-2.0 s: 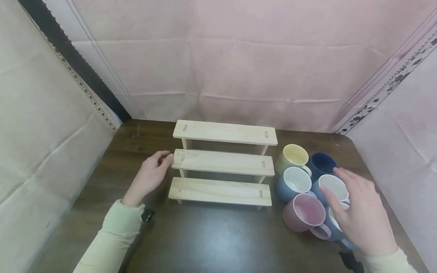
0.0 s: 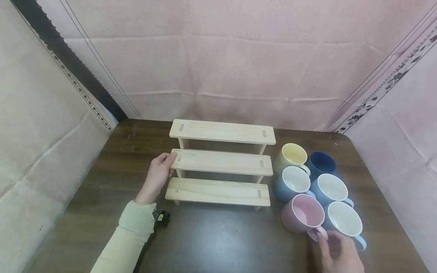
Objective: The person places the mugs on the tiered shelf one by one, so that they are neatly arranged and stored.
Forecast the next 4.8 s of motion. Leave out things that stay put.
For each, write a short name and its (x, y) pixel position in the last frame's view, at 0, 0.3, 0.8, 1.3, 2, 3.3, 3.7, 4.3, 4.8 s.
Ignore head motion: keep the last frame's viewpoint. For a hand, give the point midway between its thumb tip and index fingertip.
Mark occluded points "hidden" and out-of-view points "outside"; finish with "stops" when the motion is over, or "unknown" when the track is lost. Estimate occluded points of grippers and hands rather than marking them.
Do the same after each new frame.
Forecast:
pink mug: (302, 213) (303, 213) (302, 214) (300, 214) (301, 214) (298, 216) (295, 220) (296, 207) (276, 185)
right hand: (324, 234) (323, 236) (316, 237) (313, 238) (316, 235) (318, 234) (316, 234) (316, 226) (298, 199)

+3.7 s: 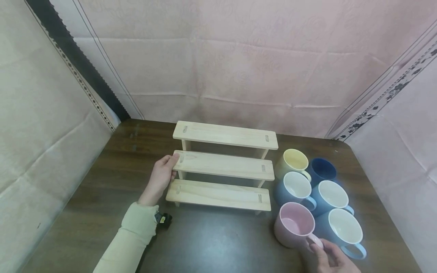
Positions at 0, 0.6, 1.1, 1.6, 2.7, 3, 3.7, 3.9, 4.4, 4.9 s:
pink mug: (295, 224) (297, 212) (278, 189) (259, 167) (232, 126) (225, 121) (216, 119) (214, 119) stops
right hand: (316, 239) (317, 231) (300, 204) (280, 178) (248, 134) (241, 129) (229, 126) (226, 126) (223, 127) (223, 127)

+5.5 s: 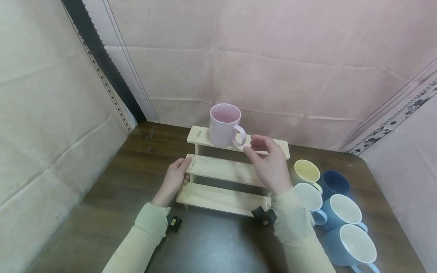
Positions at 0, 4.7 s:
light blue mug with white interior: (350, 245) (369, 217)
right hand: (247, 143) (392, 253)

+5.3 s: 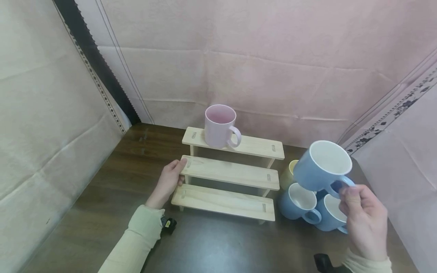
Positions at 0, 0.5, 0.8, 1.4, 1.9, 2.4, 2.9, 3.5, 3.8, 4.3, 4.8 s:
light blue mug with white interior: (322, 166) (296, 143) (285, 138) (271, 134) (265, 133) (262, 132) stops
right hand: (342, 190) (313, 161) (301, 154) (286, 148) (281, 145) (279, 144) (277, 145) (277, 144) (278, 143) (301, 170) (339, 214)

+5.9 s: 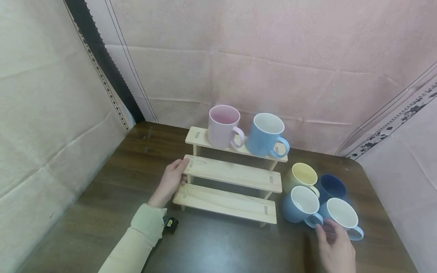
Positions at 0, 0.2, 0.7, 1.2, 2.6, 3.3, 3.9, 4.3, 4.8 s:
light blue mug with white interior: (300, 204) (301, 204) (302, 206) (303, 207) (300, 208) (311, 201) (302, 195) (283, 190) (253, 183)
right hand: (321, 222) (320, 221) (321, 224) (314, 228) (313, 228) (325, 225) (318, 220) (300, 213) (269, 203)

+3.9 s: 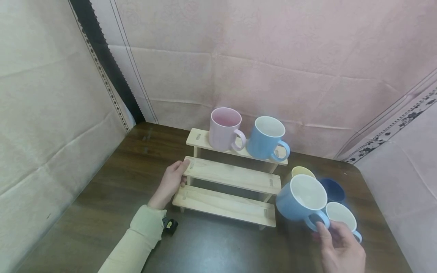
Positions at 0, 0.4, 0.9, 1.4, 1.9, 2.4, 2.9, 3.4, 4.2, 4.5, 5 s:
light blue mug with white interior: (302, 198) (283, 192) (254, 185) (239, 176) (230, 170) (224, 167) (221, 165) stops
right hand: (318, 223) (299, 216) (270, 205) (252, 195) (242, 187) (236, 183) (233, 180) (230, 179) (230, 182) (242, 191) (279, 197)

